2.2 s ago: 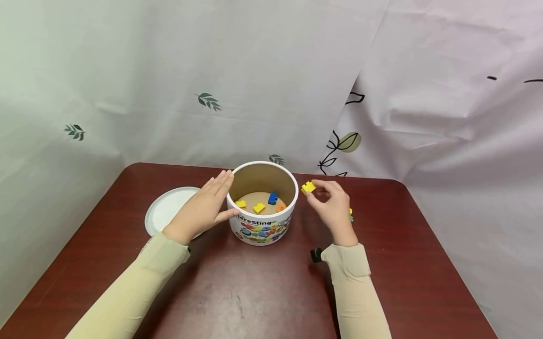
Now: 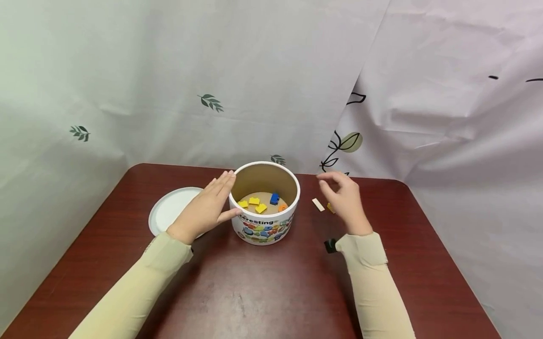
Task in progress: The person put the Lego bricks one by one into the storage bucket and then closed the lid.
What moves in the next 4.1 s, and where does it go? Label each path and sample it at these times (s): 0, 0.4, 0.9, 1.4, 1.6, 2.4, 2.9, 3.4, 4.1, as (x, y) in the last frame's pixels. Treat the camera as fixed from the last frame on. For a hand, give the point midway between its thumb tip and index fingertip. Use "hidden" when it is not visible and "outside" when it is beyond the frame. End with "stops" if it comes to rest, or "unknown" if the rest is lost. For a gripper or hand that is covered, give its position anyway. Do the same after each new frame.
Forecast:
green Lego brick: (349, 219) (349, 219) (349, 219) (349, 218) (349, 218) (344, 215) (336, 210) (328, 200) (307, 182)
right hand: (316, 180) (339, 198) (349, 216) (350, 222) (349, 222) (344, 220) (335, 215) (327, 205) (305, 186)

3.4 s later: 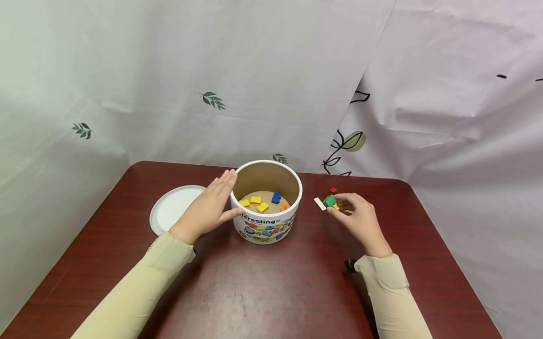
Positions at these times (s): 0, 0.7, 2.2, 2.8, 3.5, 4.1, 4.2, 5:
green Lego brick: (330, 201) (309, 182) (277, 204) stops
right hand: (329, 205) (307, 186) (275, 171) (314, 177) (323, 201) (324, 212) stops

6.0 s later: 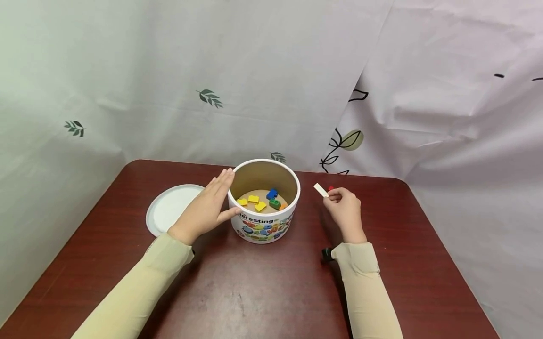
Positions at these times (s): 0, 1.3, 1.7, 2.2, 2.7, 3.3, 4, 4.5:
flat white Lego piece: (322, 190) (289, 169) (276, 169) hidden hidden hidden hidden hidden
right hand: (325, 197) (290, 178) (278, 177) (269, 173) (289, 167) (323, 181) (332, 200) (332, 204)

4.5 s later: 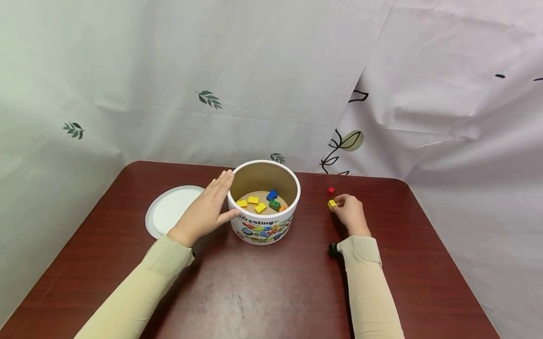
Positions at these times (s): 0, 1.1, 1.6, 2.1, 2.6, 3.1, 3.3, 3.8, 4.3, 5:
yellow Lego brick: (333, 203) (327, 197) (321, 190) (314, 187) (293, 186) (277, 178) (272, 176) (266, 198) stops
right hand: (333, 205) (327, 198) (322, 192) (315, 187) (293, 188) (275, 179) (270, 176) (266, 173) (284, 170) (336, 183)

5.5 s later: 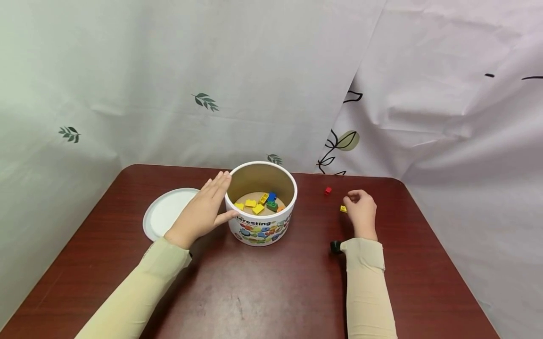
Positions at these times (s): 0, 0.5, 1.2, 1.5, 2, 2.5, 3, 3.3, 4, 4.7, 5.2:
yellow Lego brick: (344, 208) (343, 208) (343, 209) (343, 210) (341, 208) (339, 201) (329, 190) (321, 186) (298, 179) (262, 173) (256, 195)
right hand: (347, 196) (343, 206) (343, 211) (343, 212) (341, 211) (339, 203) (328, 192) (320, 187) (297, 182) (259, 175) (261, 172)

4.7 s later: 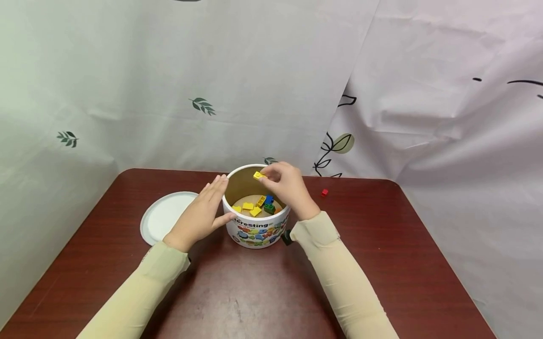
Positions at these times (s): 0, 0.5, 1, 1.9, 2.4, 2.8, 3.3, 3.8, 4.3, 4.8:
yellow Lego brick: (259, 175) (253, 197) stops
small red Lego brick: (325, 192) (325, 192) (325, 192) (325, 192) (324, 192) (325, 192) (326, 188) (319, 179) (302, 176) (274, 176)
right hand: (256, 178) (258, 174) (289, 170) (327, 189) (324, 193) (325, 195) (324, 192) (316, 182) (298, 179) (269, 179)

